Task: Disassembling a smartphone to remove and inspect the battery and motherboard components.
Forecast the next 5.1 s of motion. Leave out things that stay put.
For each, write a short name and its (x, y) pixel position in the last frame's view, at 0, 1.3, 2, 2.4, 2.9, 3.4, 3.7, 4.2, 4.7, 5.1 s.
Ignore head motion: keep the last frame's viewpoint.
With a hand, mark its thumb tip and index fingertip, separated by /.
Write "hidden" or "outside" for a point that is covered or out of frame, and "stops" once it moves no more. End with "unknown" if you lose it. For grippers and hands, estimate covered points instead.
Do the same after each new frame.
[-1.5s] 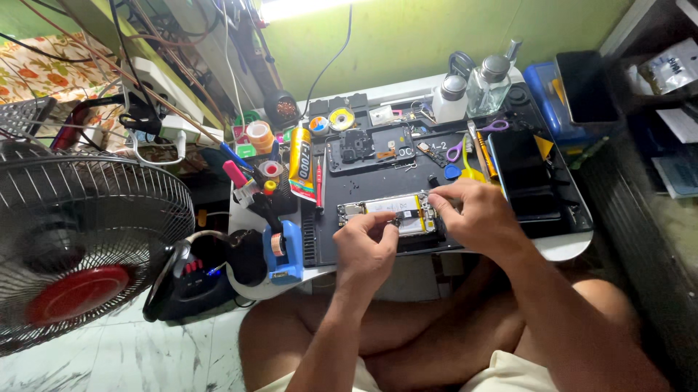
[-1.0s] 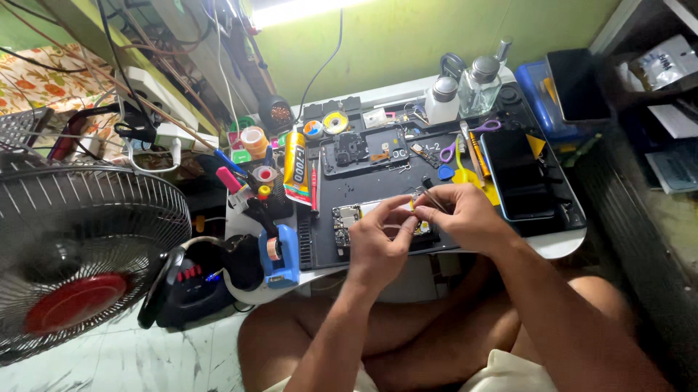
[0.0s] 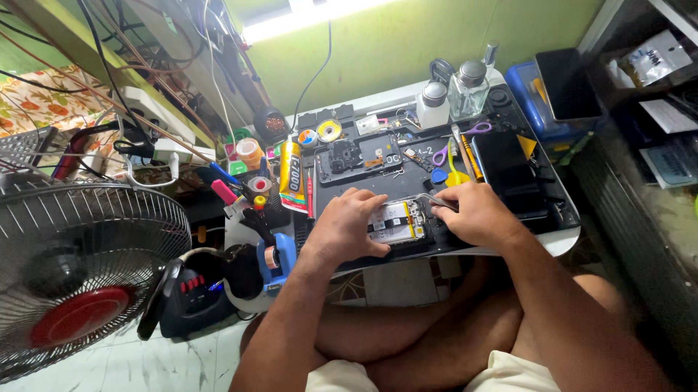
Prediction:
yellow-green toothbrush: (455, 173) (455, 159) (450, 159) (433, 148) (395, 185) (396, 193) (397, 195) (399, 207) (401, 191) (400, 200)
small phone circuit board: hidden (378, 195) (388, 193) (383, 190) (383, 191) (391, 201) stops
black tweezers: (442, 203) (425, 224) stops
left hand: (384, 255)/(381, 206) (383, 200)/(373, 184) (397, 202)/(389, 180) (392, 197)/(383, 177) (390, 200)/(381, 177) (402, 211)/(389, 179) (406, 214)/(390, 181) stops
right hand: (443, 213)/(438, 206) (447, 174)/(449, 165) (451, 175)/(454, 172) (445, 167)/(441, 158) (400, 187)/(394, 181) (404, 191)/(399, 185) (407, 195)/(401, 191) (410, 195)/(406, 192) stops

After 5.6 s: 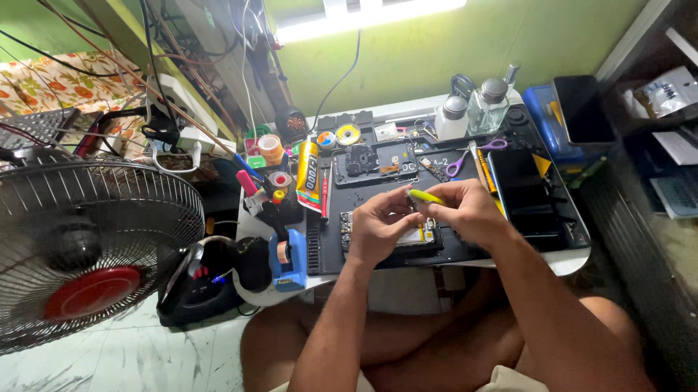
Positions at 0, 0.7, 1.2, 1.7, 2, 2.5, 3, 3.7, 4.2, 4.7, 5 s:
yellow-green toothbrush: (428, 197) (411, 202) (413, 199) (414, 193) (412, 208) (413, 198) (415, 191) (413, 197) (413, 203) (416, 195) (412, 205)
right hand: (427, 209)/(421, 201) (421, 204)/(414, 193) (423, 199)/(418, 189) (422, 198)/(418, 190) (423, 200)/(419, 191) (423, 199)/(419, 190) (423, 194)/(420, 186) (425, 198)/(423, 190) stops

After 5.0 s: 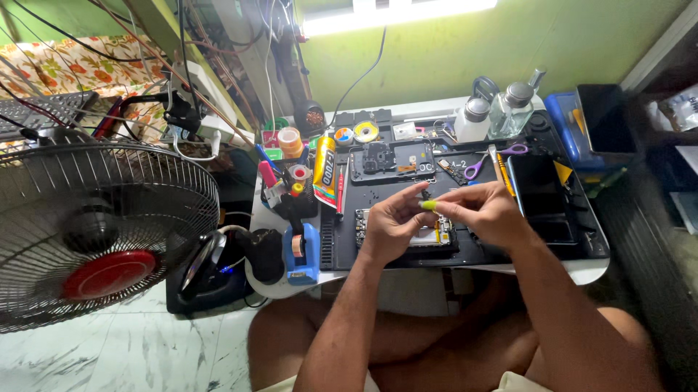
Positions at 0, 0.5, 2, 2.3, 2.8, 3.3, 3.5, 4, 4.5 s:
yellow-green toothbrush: (432, 205) (435, 193) (436, 199) (439, 193) (439, 192) (439, 196) (439, 192) (438, 194) (433, 207)
right hand: (444, 201)/(442, 195) (446, 199)/(444, 195) (448, 195)/(445, 195) (454, 193)/(450, 193) (455, 190)/(451, 193) (454, 195)/(452, 197) stops

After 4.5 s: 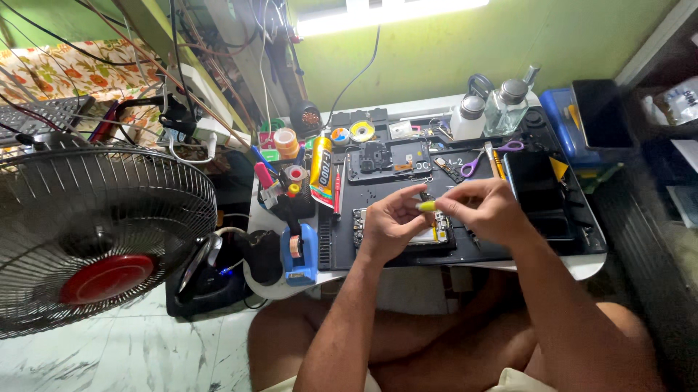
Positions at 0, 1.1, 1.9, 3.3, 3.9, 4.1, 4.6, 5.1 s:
yellow-green toothbrush: (430, 206) (438, 193) (433, 186) (436, 196) (435, 202) (435, 194) (437, 205) (442, 192)
right hand: (447, 195)/(446, 198) (443, 199)/(438, 198) (440, 191)/(431, 191) (433, 201)/(429, 193) (433, 200)/(429, 193) (438, 197)/(433, 191) stops

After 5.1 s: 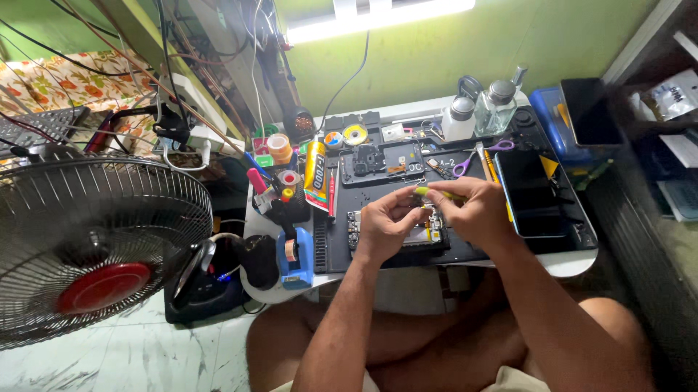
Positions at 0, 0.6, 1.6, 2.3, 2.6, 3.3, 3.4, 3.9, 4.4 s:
yellow-green toothbrush: (433, 193) (439, 189) (447, 189) (428, 199) (435, 184) (429, 203) (439, 182) (433, 185) (446, 169)
right hand: (430, 199)/(426, 192) (434, 194)/(430, 187) (426, 201)/(423, 190) (438, 192)/(433, 193) (439, 187)/(436, 186) (433, 198)/(428, 192) (438, 192)/(435, 185) (441, 190)/(438, 186) (444, 183)/(444, 178)

